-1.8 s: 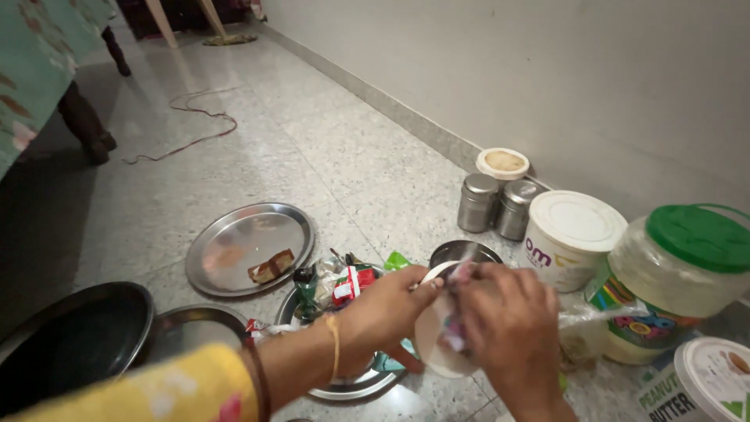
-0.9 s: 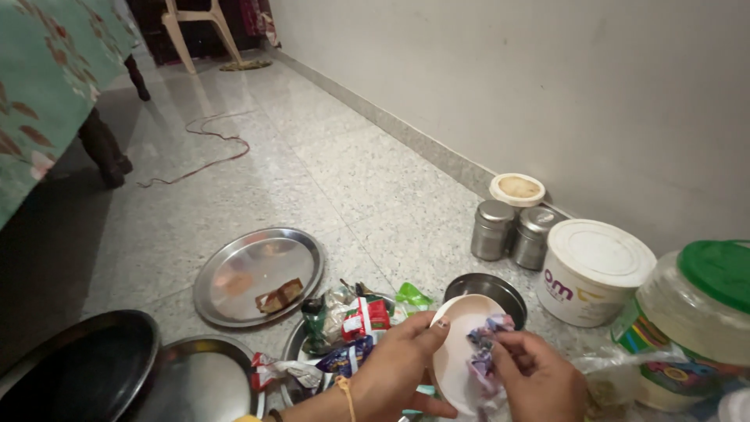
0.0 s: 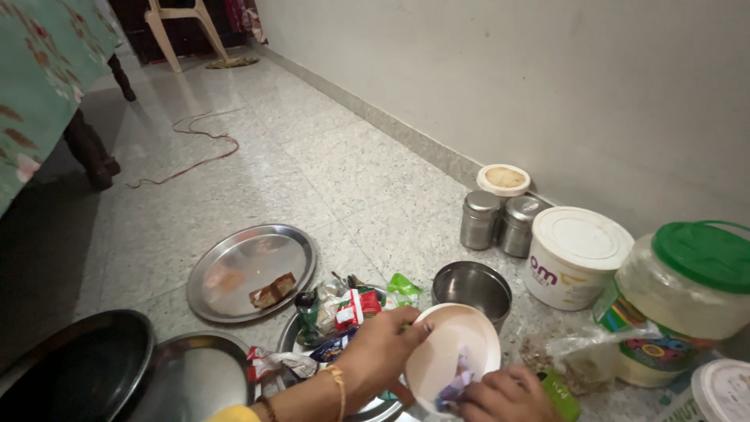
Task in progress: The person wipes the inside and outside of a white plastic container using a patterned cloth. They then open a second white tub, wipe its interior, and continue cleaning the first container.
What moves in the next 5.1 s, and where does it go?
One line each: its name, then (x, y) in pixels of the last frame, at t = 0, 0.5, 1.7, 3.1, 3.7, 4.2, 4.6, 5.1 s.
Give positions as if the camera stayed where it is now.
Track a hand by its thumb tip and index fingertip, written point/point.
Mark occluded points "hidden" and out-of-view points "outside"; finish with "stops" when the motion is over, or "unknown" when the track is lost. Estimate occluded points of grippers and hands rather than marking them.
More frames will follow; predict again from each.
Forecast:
round white plastic lid: (452, 358) (456, 367) (473, 355) (457, 336) (451, 349) outside (469, 408) (476, 397)
small purple patterned cloth: (458, 384) (474, 363) (446, 339) hidden outside outside outside outside
left hand: (430, 321)/(435, 333) (434, 349)/(431, 343) (433, 331)/(452, 347) (420, 302)/(430, 313) (428, 351)/(426, 338) outside/(441, 414) (408, 373)/(410, 380) (426, 363)/(449, 373)
right hand: (474, 415)/(463, 403) (482, 370)/(481, 350) (447, 389)/(437, 362) (478, 410)/(465, 389) (552, 389)/(530, 390) outside (521, 421)/(506, 409) (526, 393)/(521, 385)

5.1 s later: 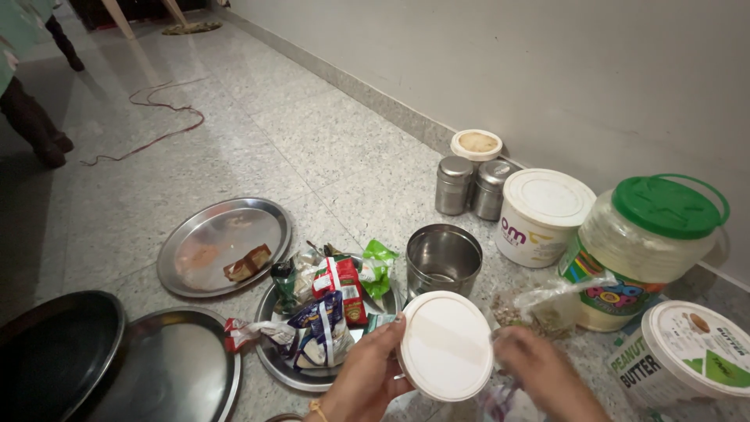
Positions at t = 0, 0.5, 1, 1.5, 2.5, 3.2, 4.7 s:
round white plastic lid: (446, 346) (469, 369) (450, 352) (462, 354) (463, 312) (447, 337) (422, 352)
small purple patterned cloth: (504, 396) (437, 344) (438, 338) (482, 310) (430, 315) (487, 307) (492, 283)
left hand: (398, 317)/(422, 326) (422, 342)/(443, 336) (409, 330)/(428, 330) (421, 330)/(434, 338) (410, 305)/(428, 304) (426, 325)/(438, 321) (406, 286)/(421, 313)
right hand: (494, 341)/(490, 334) (442, 272)/(435, 293) (455, 338)/(449, 303) (488, 332)/(489, 303) (443, 341)/(442, 329) (496, 319)/(490, 312) (497, 285)/(483, 268)

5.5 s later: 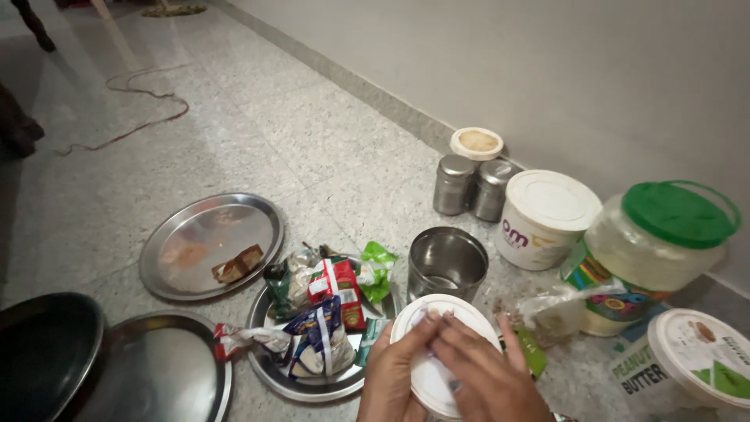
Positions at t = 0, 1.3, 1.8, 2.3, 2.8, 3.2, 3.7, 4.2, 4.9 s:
round white plastic lid: (444, 352) (425, 353) (424, 353) (428, 370) (436, 338) (451, 331) (441, 365) (451, 396) (424, 392)
small purple patterned cloth: (436, 348) (419, 325) (478, 360) (422, 322) (488, 346) (422, 350) (440, 328) (469, 359) (440, 335)
left hand: (432, 316)/(434, 303) (415, 325)/(419, 318) (466, 376)/(473, 357) (408, 324)/(408, 304) (486, 383)/(491, 371) (414, 358)/(428, 354) (434, 320)/(439, 304) (457, 309)/(451, 332) (410, 283)/(414, 330)
right hand: (458, 379)/(436, 344) (467, 343)/(456, 331) (491, 342)/(481, 326) (475, 333)/(462, 331) (502, 322)/(486, 315) (514, 315)/(499, 307) (488, 325)/(470, 323) (485, 309)/(465, 328) (429, 340)/(428, 322)

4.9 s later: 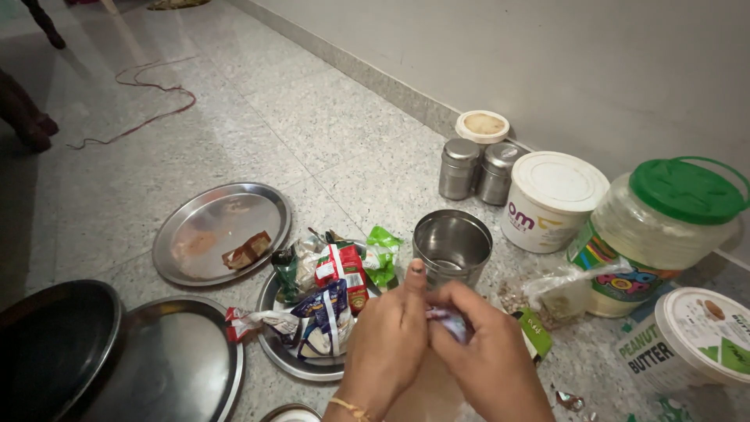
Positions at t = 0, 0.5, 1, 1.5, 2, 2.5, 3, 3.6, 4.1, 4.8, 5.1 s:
round white plastic lid: (431, 381) (430, 365) (435, 385) (446, 360) (441, 367) (455, 350) (451, 345) (448, 344) (452, 324) (394, 290) (356, 280)
small purple patterned cloth: (448, 324) (491, 306) (484, 303) (477, 300) (470, 292) (485, 339) hidden hidden (491, 329) (513, 331) (511, 315)
left hand: (417, 272)/(421, 319) (402, 268)/(400, 305) (416, 271)/(433, 322) (426, 277)/(425, 342) (419, 260)/(440, 310) (423, 286)/(453, 321) (412, 264)/(418, 328) (420, 260)/(439, 322) (362, 258)/(382, 320) (317, 255)/(369, 247) (280, 252)/(335, 240)
right hand: (437, 329)/(436, 311) (520, 280)/(523, 275) (434, 294)/(436, 297) (489, 289)/(478, 320) (441, 264)/(453, 294) (496, 271)/(480, 303) (454, 281)/(464, 311) (441, 280)/(442, 304) (506, 269)/(489, 281) (509, 283)/(505, 294) (530, 264)/(528, 295)

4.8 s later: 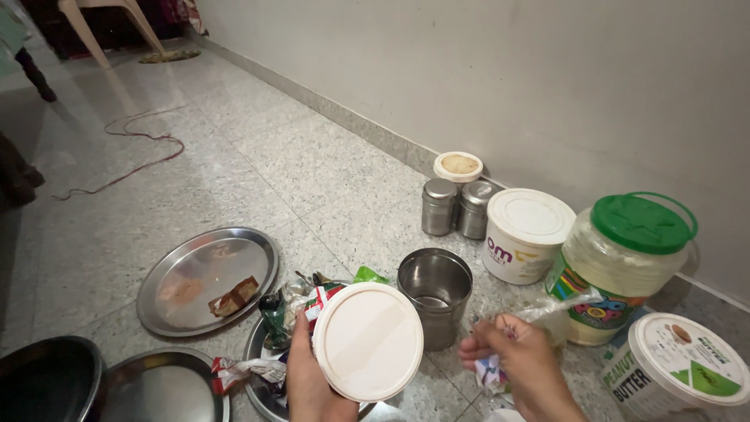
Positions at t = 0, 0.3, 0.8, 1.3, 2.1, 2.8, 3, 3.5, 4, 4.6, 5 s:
round white plastic lid: (368, 341) (331, 334) (267, 335) (231, 407) (263, 408) hidden hidden hidden hidden hidden hidden
small purple patterned cloth: (490, 370) (486, 354) (481, 330) (451, 344) (510, 336) (735, 359) outside outside outside outside outside
white peanut butter tub with green label: (671, 369) (671, 369) (671, 369) (671, 369) (671, 369) (671, 369) (671, 369) outside outside stops
open plain white plastic tub: hidden hidden hidden hidden outside outside outside outside outside (739, 408) (718, 391)
left hand: (296, 309)/(347, 297) (260, 310)/(314, 293) (278, 324)/(270, 339) (276, 406)/(255, 404) (423, 349)/(417, 329) (595, 409)/(604, 385) outside/(632, 394) (728, 390)/(704, 399) outside/(700, 397) (726, 374)/(673, 364) (666, 357)/(653, 339)
right hand: (482, 323)/(480, 334) (497, 304)/(498, 334) (471, 337)/(468, 330) (445, 358)/(436, 345) (504, 346)/(497, 337) (731, 348)/(726, 333) outside outside outside outside outside/(704, 402)

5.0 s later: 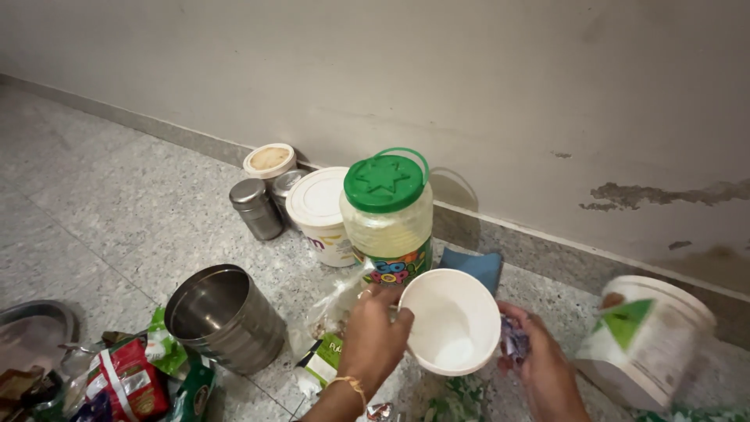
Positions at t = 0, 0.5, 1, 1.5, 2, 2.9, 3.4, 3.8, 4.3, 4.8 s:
small purple patterned cloth: (512, 340) (453, 388) hidden hidden hidden hidden hidden hidden hidden hidden
open plain white plastic tub: (449, 322) (408, 341) (407, 360) (422, 356) (441, 376) (485, 391) (485, 405) (483, 398) (485, 397) (488, 404)
green and white patterned cloth: (457, 402) (457, 402) (459, 421) (526, 382) (487, 393) hidden hidden outside hidden hidden
left hand: (409, 304)/(407, 287) (371, 323)/(368, 305) (370, 340)/(371, 314) (385, 341)/(382, 322) (405, 346)/(410, 325) (479, 354)/(490, 342) (488, 363)/(503, 355) (470, 356)/(489, 349) (469, 352)/(494, 344) (493, 353)/(506, 349)
right hand: (532, 326)/(503, 315) (453, 411)/(436, 395) (480, 409)/(460, 401) (551, 355)/(529, 354) (506, 359)/(502, 360) (461, 404)/(449, 391) (481, 406)/(471, 397) outside (441, 392)/(443, 378) (479, 397)/(470, 391)

